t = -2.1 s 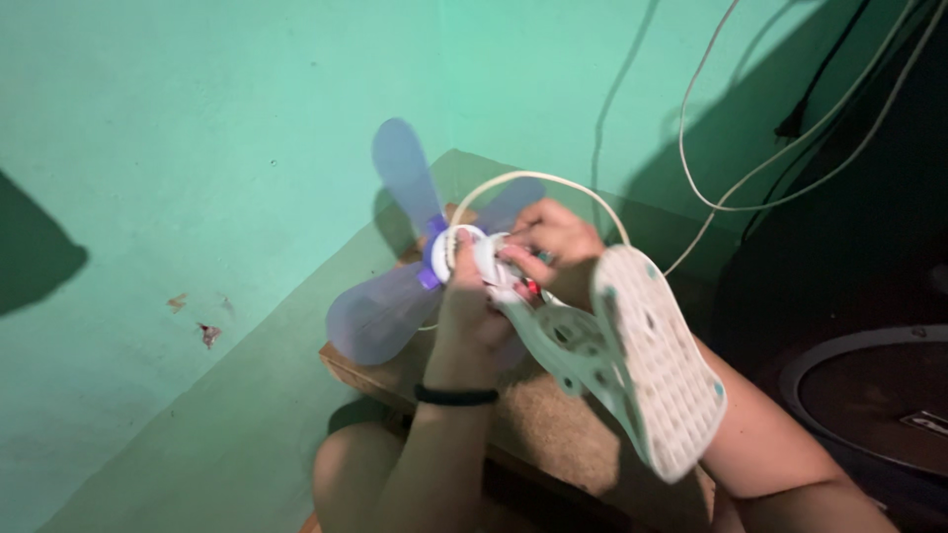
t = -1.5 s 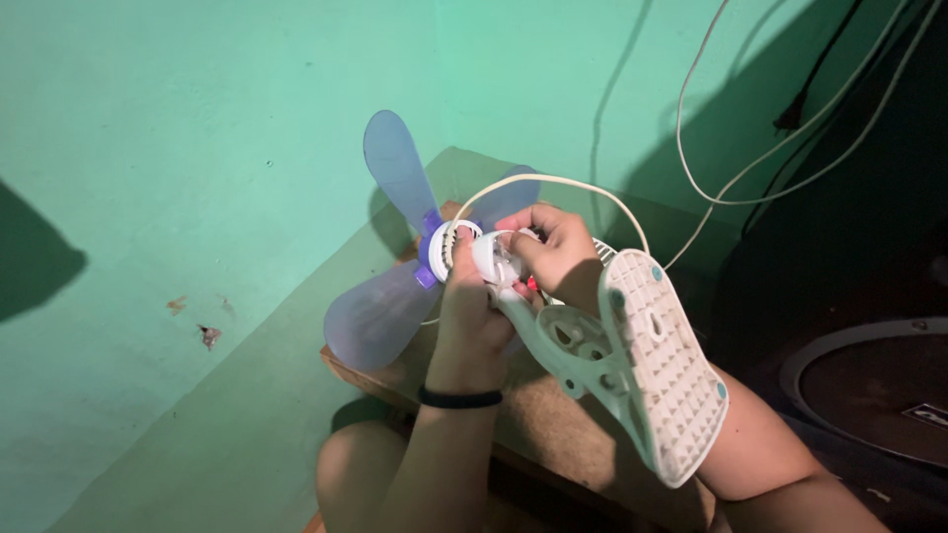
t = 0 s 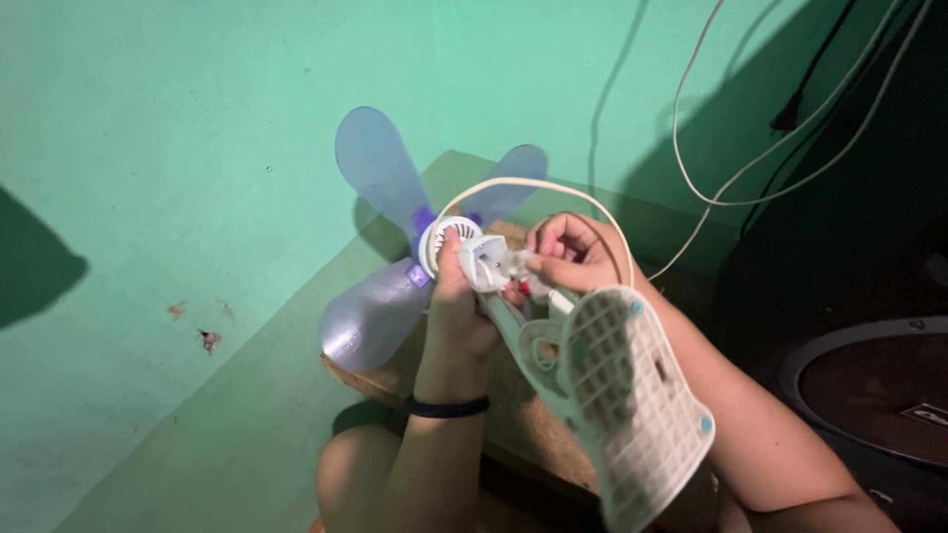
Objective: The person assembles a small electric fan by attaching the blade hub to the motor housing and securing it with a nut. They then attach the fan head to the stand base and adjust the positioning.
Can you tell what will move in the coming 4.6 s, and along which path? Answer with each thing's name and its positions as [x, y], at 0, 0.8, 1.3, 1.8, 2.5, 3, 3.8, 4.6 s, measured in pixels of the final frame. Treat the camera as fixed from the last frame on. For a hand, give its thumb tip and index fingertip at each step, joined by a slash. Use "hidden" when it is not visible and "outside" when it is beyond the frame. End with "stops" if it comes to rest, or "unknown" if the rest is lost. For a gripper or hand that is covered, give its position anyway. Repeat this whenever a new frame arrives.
crumpled white wet wipe: [518, 266] [504, 280] [520, 265] [489, 277] [492, 281] [503, 265] [520, 240] [485, 266]
left hand: [444, 230]/[495, 240] [456, 236]/[500, 242] [449, 230]/[506, 247] [441, 228]/[497, 232] [437, 233]/[478, 233] [440, 235]/[495, 234] [434, 231]/[487, 243] [434, 236]/[491, 247]
right hand: [539, 268]/[549, 257] [528, 299]/[504, 269] [536, 276]/[528, 255] [509, 298]/[488, 274] [509, 315]/[497, 298] [484, 297]/[478, 272] [533, 259]/[533, 243] [502, 300]/[483, 274]

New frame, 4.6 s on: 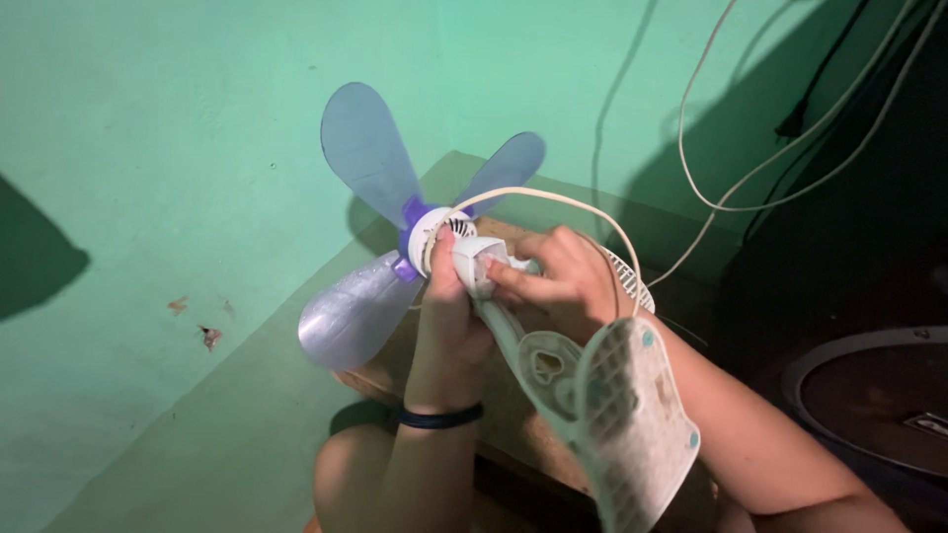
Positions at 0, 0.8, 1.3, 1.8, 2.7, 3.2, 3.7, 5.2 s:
white clip fan with blue-purple blades: [478, 265] [475, 264] [480, 264] [476, 252] [472, 237] [472, 244] [483, 253] [500, 256]
crumpled white wet wipe: [490, 264] [537, 254] [563, 249] [535, 253] [510, 222] [495, 261] [499, 272] hidden
left hand: [439, 233]/[497, 245] [438, 230]/[481, 237] [437, 232]/[489, 250] [432, 225]/[489, 226] [437, 228]/[501, 209] [427, 234]/[491, 220] [438, 227]/[499, 229] [463, 235]/[504, 236]
right hand: [506, 299]/[488, 272] [510, 304]/[496, 283] [575, 216]/[566, 206] [553, 226]/[555, 212] [522, 253]/[510, 208] [495, 267]/[506, 251] [515, 294]/[501, 275] [511, 295]/[497, 293]

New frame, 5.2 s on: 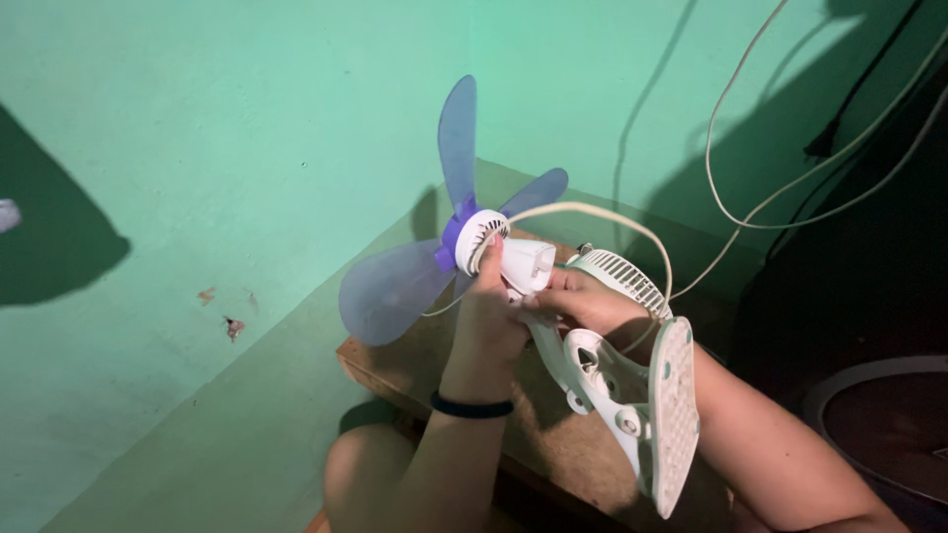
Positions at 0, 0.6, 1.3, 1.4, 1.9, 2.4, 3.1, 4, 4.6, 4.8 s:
white clip fan with blue-purple blades: [524, 264] [523, 263] [459, 242] [456, 243] [472, 245] [498, 246] [467, 245] [509, 218] [525, 220] [525, 220]
crumpled white wet wipe: hidden hidden [537, 335] [530, 336] [511, 271] [515, 288] [514, 264] [527, 243] [529, 253] [531, 251]
left hand: [489, 241]/[529, 243] [487, 238]/[534, 247] [415, 247]/[453, 231] [413, 250]/[453, 232] [435, 260]/[460, 227] [468, 262]/[498, 241] [427, 263]/[449, 225] [493, 236]/[505, 219] [507, 235]/[527, 236] [509, 241]/[530, 244]
right hand: [533, 303]/[519, 300] [542, 289]/[523, 293] [553, 322]/[540, 313] [552, 324]/[541, 313] [519, 299]/[513, 273] [522, 292]/[518, 275] [525, 298]/[518, 271] [534, 251]/[542, 240] stops

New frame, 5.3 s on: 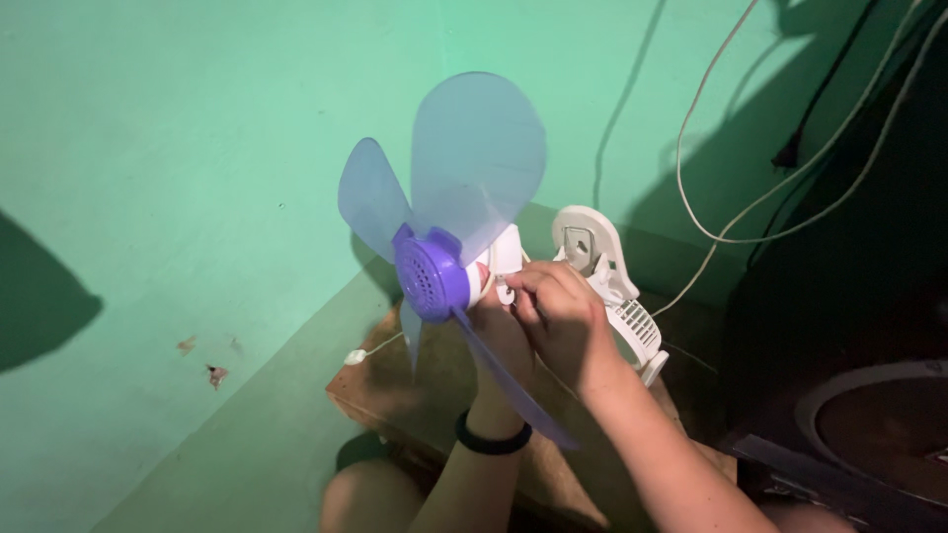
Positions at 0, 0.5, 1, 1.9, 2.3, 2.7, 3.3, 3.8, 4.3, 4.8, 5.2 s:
white clip fan with blue-purple blades: [502, 252] [517, 236] [517, 239] [507, 243] [496, 232] [497, 233] [441, 233] [453, 239] [437, 241] [415, 247] [410, 248]
crumpled white wet wipe: [502, 281] [530, 268] [546, 274] [511, 272] [505, 276] [501, 278] [520, 267] [512, 265] [504, 264] [523, 314] [539, 286]
left hand: [493, 277]/[513, 276] [505, 261]/[531, 264] [514, 269]/[533, 274] [525, 269]/[534, 267] [518, 268]/[509, 255] [479, 260]/[503, 248] [423, 257]/[424, 217] [422, 264]/[429, 221] [471, 255]/[423, 226] [396, 269]/[392, 233] [390, 271]/[381, 233]
right hand: [519, 295]/[515, 277] [529, 264]/[539, 261] [525, 271]/[529, 268] [523, 287]/[520, 267] [524, 303]/[520, 286] [517, 317]/[505, 293] [513, 286]/[506, 267] [500, 286]/[495, 272] [504, 291]/[495, 263] [541, 300]/[527, 268] [558, 274]/[555, 258]

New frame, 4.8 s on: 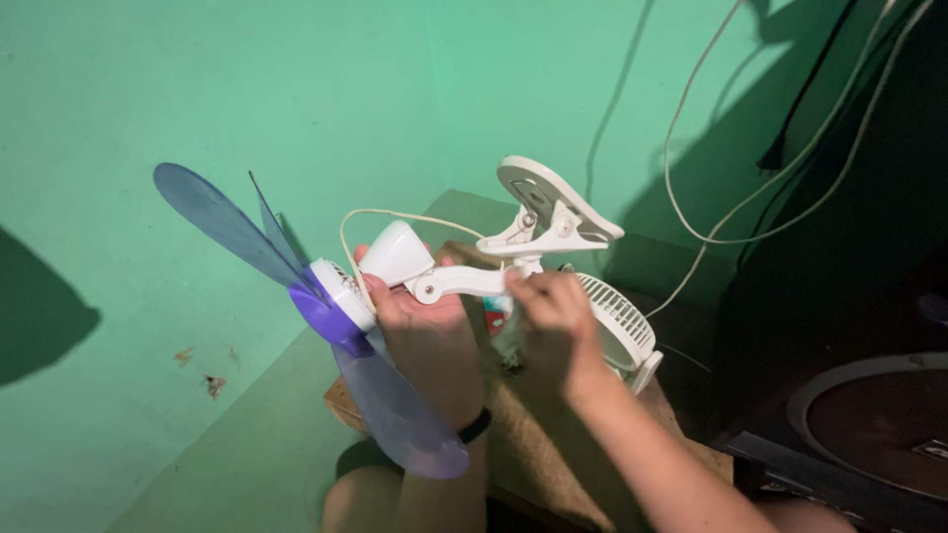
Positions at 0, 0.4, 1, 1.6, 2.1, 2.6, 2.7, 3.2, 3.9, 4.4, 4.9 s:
white clip fan with blue-purple blades: [397, 255] [392, 256] [425, 262] [454, 264] [455, 267] [397, 274] [390, 273] [444, 277] [405, 274] [420, 282] [406, 273]
crumpled white wet wipe: [508, 318] [524, 290] [519, 337] [535, 320] [531, 316] [552, 318] [556, 309] [544, 311] [525, 315] [557, 300] [561, 314]
left hand: [378, 277]/[374, 241] [371, 280]/[363, 242] [439, 288]/[412, 259] [478, 299]/[457, 271] [463, 301]/[443, 273] [368, 303]/[362, 270] [357, 305]/[352, 272] [455, 305]/[429, 283] [436, 288]/[385, 287] [396, 269]/[371, 251] [397, 274]/[365, 245]
right hand: [526, 303]/[510, 272] [542, 277]/[538, 261] [533, 280]/[538, 277] [539, 280]/[532, 287] [547, 262]/[520, 270] [560, 276]/[550, 268] [568, 274]/[569, 257] [506, 288]/[507, 280] [549, 264]/[549, 262] [563, 247]/[566, 236] [566, 262]/[561, 251]

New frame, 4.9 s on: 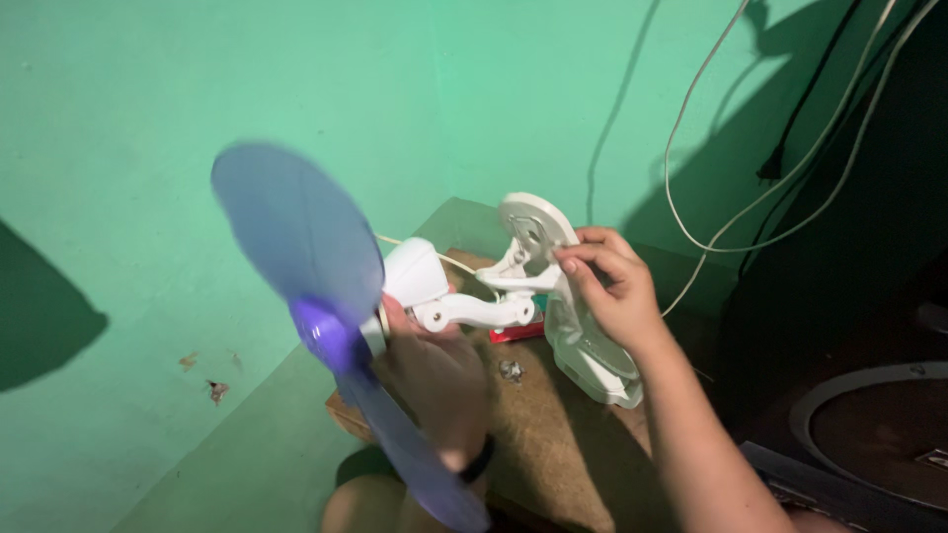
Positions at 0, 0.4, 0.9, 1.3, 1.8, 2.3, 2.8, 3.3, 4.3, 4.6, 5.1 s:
white clip fan with blue-purple blades: [413, 274] [439, 225] [475, 159] [417, 176] [434, 164] [405, 168] [426, 179] [453, 207] [480, 297] [492, 312] [455, 334]
crumpled white wet wipe: [564, 317] [564, 314] [554, 305] [524, 324] [524, 309] [502, 350] [516, 310] [498, 352] [466, 426] [475, 412] [482, 405]
left hand: [405, 275]/[374, 247] [437, 261]/[419, 219] [545, 288]/[448, 233] [502, 267]/[448, 249] [505, 269]/[438, 244] [482, 270]/[418, 249] [498, 283]/[465, 271] [498, 294]/[467, 272] [463, 347]/[446, 339] [461, 355]/[445, 354] [463, 354]/[447, 347]
right hand: [569, 265]/[565, 255] [573, 259]/[576, 243] [583, 246]/[585, 242] [540, 283]/[550, 259] [540, 261]/[542, 249] [515, 341]/[524, 331] [523, 273]/[536, 255] [517, 291]/[521, 269] [500, 342]/[490, 334] [487, 380]/[500, 371] [503, 376]/[498, 373]

